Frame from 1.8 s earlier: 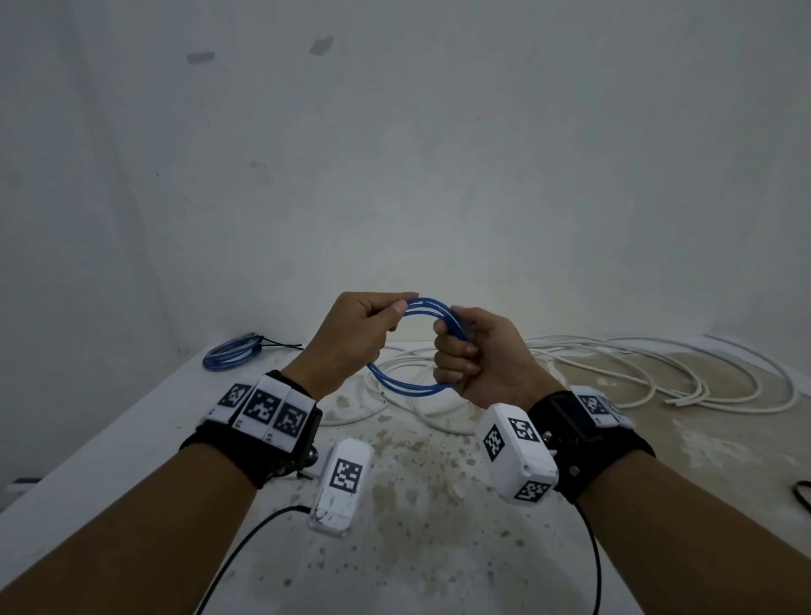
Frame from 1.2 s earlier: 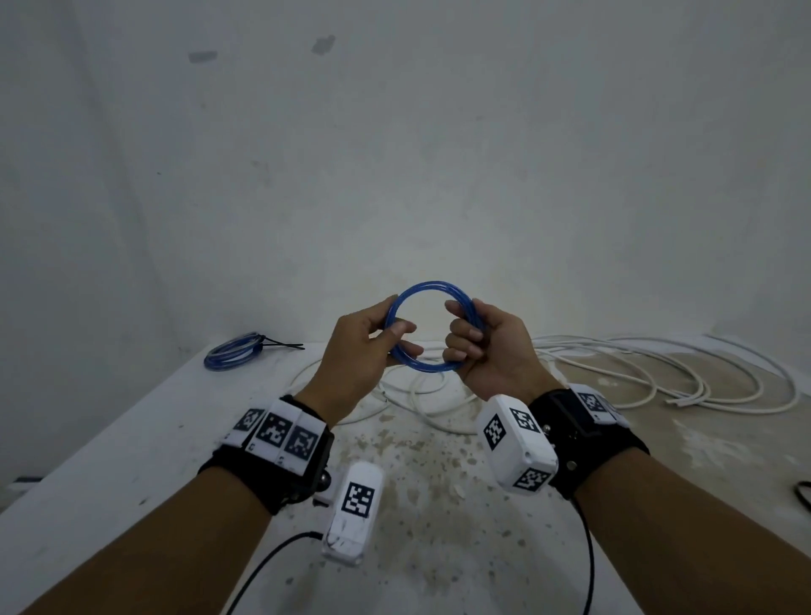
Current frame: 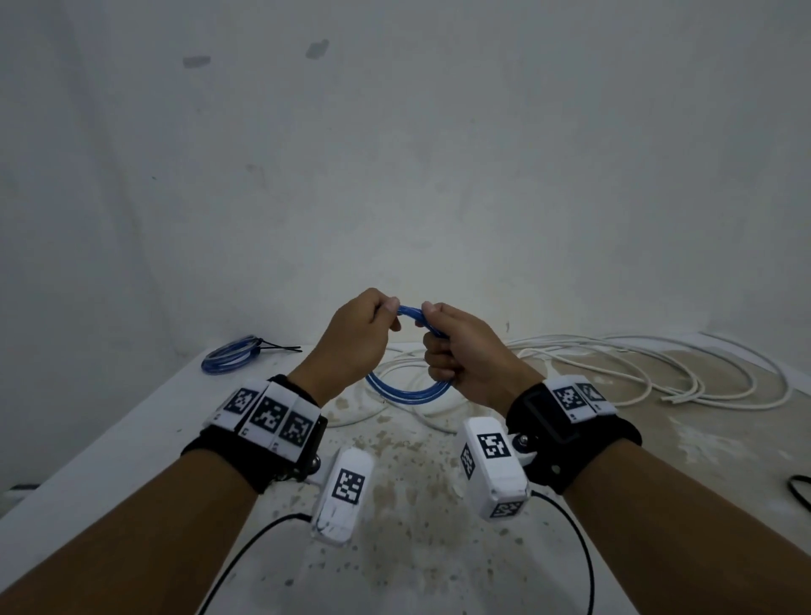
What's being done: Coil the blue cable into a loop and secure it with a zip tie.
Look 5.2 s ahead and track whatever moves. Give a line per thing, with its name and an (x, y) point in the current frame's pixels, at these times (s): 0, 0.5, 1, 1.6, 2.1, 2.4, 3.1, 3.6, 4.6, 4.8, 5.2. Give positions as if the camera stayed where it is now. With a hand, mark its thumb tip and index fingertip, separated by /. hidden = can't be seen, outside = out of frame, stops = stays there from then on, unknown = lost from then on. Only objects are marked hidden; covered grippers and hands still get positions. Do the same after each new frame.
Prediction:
blue cable coil: (408, 356) (415, 371) (441, 384) (544, 411) (627, 450) (650, 457) (596, 440) (437, 392) (402, 373) (406, 370) (411, 375)
black zip tie: hidden hidden hidden hidden hidden hidden (710, 420) (441, 355) (396, 334) (411, 314) (406, 328)
left hand: (390, 296)/(396, 320) (411, 314)/(413, 327) (441, 327)/(436, 340) (557, 345)/(542, 360) (639, 382)/(636, 412) (658, 384)/(656, 415) (599, 373)/(600, 400) (432, 340)/(433, 358) (395, 328)/(401, 340) (399, 326)/(403, 343) (403, 326)/(409, 342)
right hand: (426, 304)/(423, 326) (433, 312)/(414, 350) (448, 321)/(440, 351) (552, 337)/(579, 362) (667, 377)/(651, 405) outside (744, 383)/(733, 377) (441, 325)/(440, 331) (406, 358)/(397, 346) (397, 318)/(408, 332) (412, 314)/(406, 313)

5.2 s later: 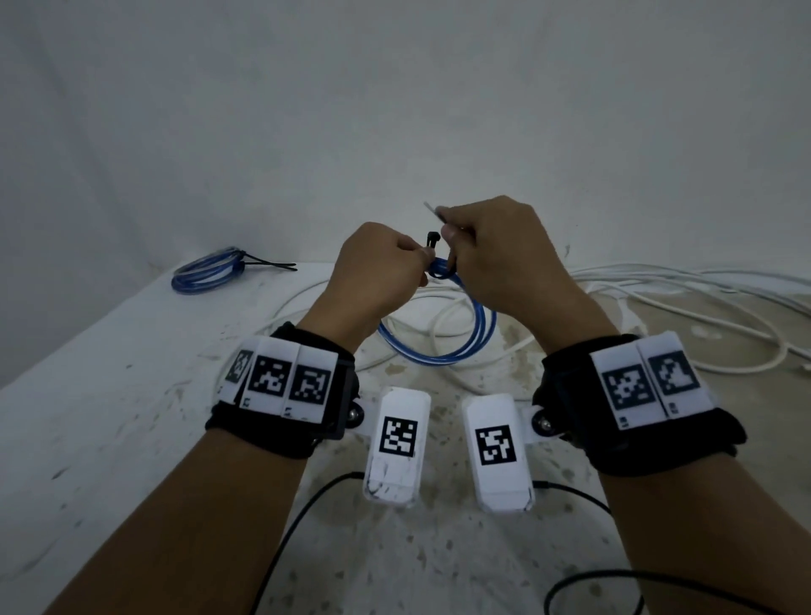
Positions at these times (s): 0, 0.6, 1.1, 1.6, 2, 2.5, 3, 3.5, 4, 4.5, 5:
blue cable coil: (438, 314) (425, 312) (420, 323) (427, 329) (433, 326) (450, 323) (485, 343) (507, 334) (496, 324) (497, 311) (501, 313)
black zip tie: (435, 243) (418, 256) (429, 262) (438, 266) (442, 266) (459, 258) (505, 259) (517, 262) (523, 239) (517, 199) (521, 217)
left hand: (430, 240)/(438, 264) (411, 244)/(416, 270) (423, 253)/(422, 281) (433, 256)/(432, 286) (436, 253)/(439, 287) (457, 248)/(463, 278) (498, 269)/(485, 312) (514, 258)/(524, 287) (509, 246)/(518, 271) (491, 230)/(500, 245) (500, 241)/(516, 256)
right hand: (445, 221)/(435, 219) (444, 241)/(423, 232) (450, 252)/(444, 242) (448, 241)/(443, 245) (442, 242)/(442, 243) (457, 229)/(457, 246) (513, 221)/(506, 239) (527, 218)/(524, 240) (524, 203)/(522, 231) (499, 208)/(518, 220) (509, 213)/(514, 234)

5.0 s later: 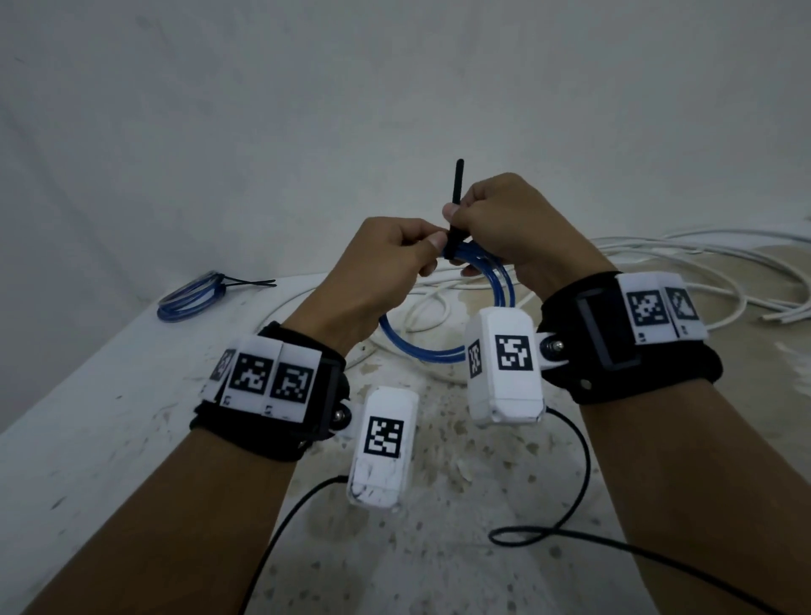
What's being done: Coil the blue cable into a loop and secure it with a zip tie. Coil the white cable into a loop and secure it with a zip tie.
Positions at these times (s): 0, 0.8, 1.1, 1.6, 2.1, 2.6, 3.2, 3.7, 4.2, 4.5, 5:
blue cable coil: (447, 303) (456, 303) (435, 291) (410, 243) (352, 237) (258, 274) (175, 257) (183, 289) stops
black zip tie: (456, 209) (466, 204) (435, 214) (433, 200) (392, 201) (307, 233) (215, 241) (230, 262) (243, 279) stops
left hand: (436, 235)/(454, 247) (451, 228)/(462, 250) (426, 217)/(439, 230) (366, 168)/(390, 208) (278, 199)/(316, 209) (178, 242)/(216, 251) (108, 292)/(129, 304) (111, 333)/(128, 340) (133, 330)/(148, 337) (222, 307)/(234, 314) (364, 302)/(355, 326)
right hand: (445, 207)/(453, 226) (463, 210)/(471, 225) (433, 183)/(424, 227) (429, 168)/(420, 195) (386, 177)/(363, 200) (264, 234)/(261, 251) (190, 240)/(201, 250) (205, 300)/(214, 299) (229, 272)/(228, 278) (373, 279)/(387, 292) (516, 295)/(527, 291)

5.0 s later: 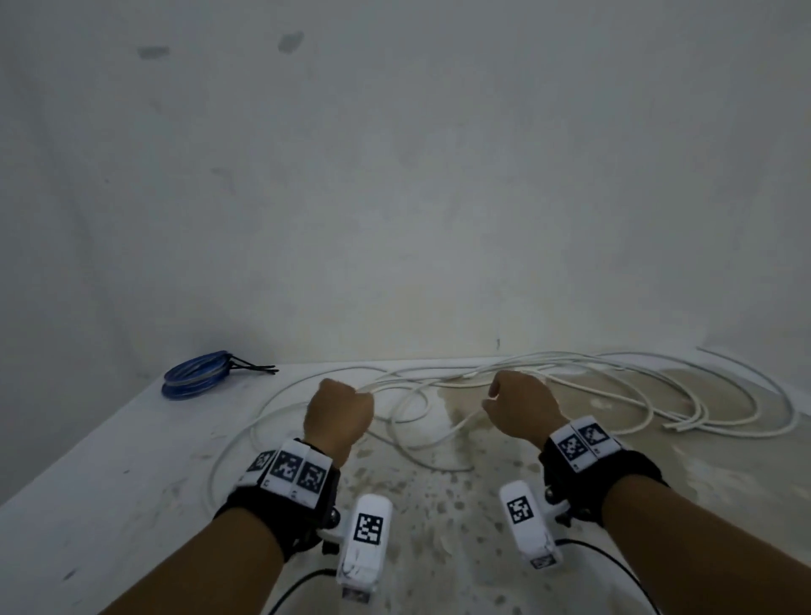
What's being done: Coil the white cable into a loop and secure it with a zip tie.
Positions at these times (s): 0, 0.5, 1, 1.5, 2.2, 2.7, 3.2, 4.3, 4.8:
white cable: (317, 399) (367, 403) (403, 324) (387, 345) (384, 355) (469, 372) (518, 319) (515, 369) (484, 449)
left hand: (371, 397)/(359, 416) (348, 411)/(352, 417) (366, 340)/(363, 339) (310, 371)/(326, 387) (400, 356)/(392, 349) (442, 362)/(434, 370) (459, 384)/(458, 367) (446, 377)/(457, 388) (405, 354)/(409, 356)
right hand: (486, 397)/(495, 394) (461, 412)/(472, 425) (461, 382)/(474, 356) (474, 309)/(473, 324) (400, 345)/(390, 372) (504, 376)/(507, 366) (604, 369)/(613, 367) (618, 394)/(601, 393) (626, 420)/(611, 433)

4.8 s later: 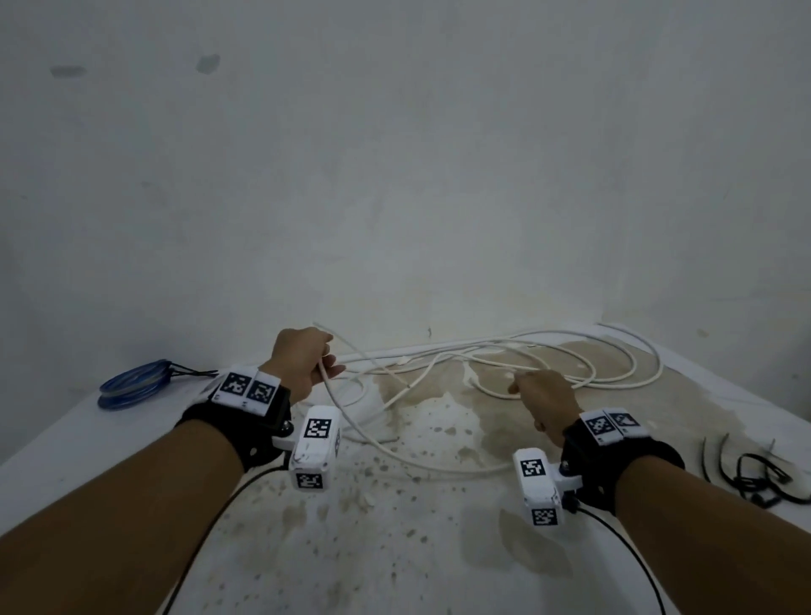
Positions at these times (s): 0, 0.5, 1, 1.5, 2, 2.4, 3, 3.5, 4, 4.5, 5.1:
white cable: (405, 418) (366, 444) (386, 411) (364, 404) (319, 358) (314, 363) (317, 362) (308, 368) (312, 368) stops
left hand: (327, 341)/(332, 342) (298, 397)/(275, 412) (326, 422)/(332, 422) (325, 374)/(339, 373) (302, 317)/(313, 326) (303, 323)/(315, 324) (305, 311)/(313, 324) (304, 313)/(310, 329) (314, 315)/(319, 331) stops
right hand: (518, 380)/(509, 393) (445, 333)/(433, 334) (456, 343)/(445, 335) (400, 344)/(387, 370) (335, 309)/(327, 324) (328, 319)/(322, 329) (336, 315)/(327, 325) (334, 318)/(333, 322) (331, 322)/(325, 346) (319, 329)/(324, 350) (323, 331)/(324, 348)

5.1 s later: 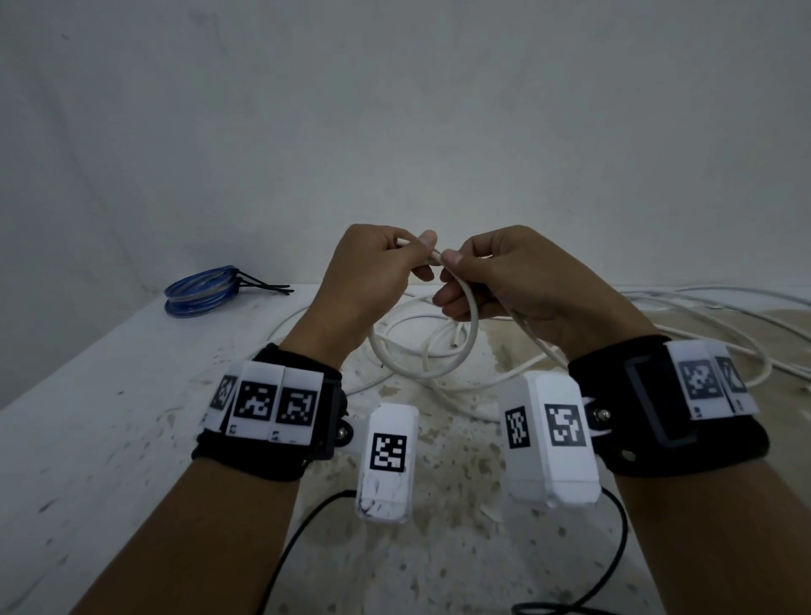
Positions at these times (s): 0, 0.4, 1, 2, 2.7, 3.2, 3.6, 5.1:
white cable: (424, 313) (430, 317) (461, 259) (794, 107) (517, 210) (488, 209) (472, 238) (591, 147)
left hand: (432, 228)/(443, 258) (434, 231)/(440, 267) (384, 192)/(390, 235) (615, 143)/(676, 158) (462, 118)/(483, 117) (468, 95)/(516, 112) (525, 66)/(486, 163) (525, 261)/(528, 352)
right hand: (442, 252)/(441, 281) (436, 245)/(433, 281) (498, 192)/(501, 213) outside (613, 143)/(600, 184) (572, 127)/(556, 173) (531, 122)/(498, 201) (740, 73)/(683, 122)

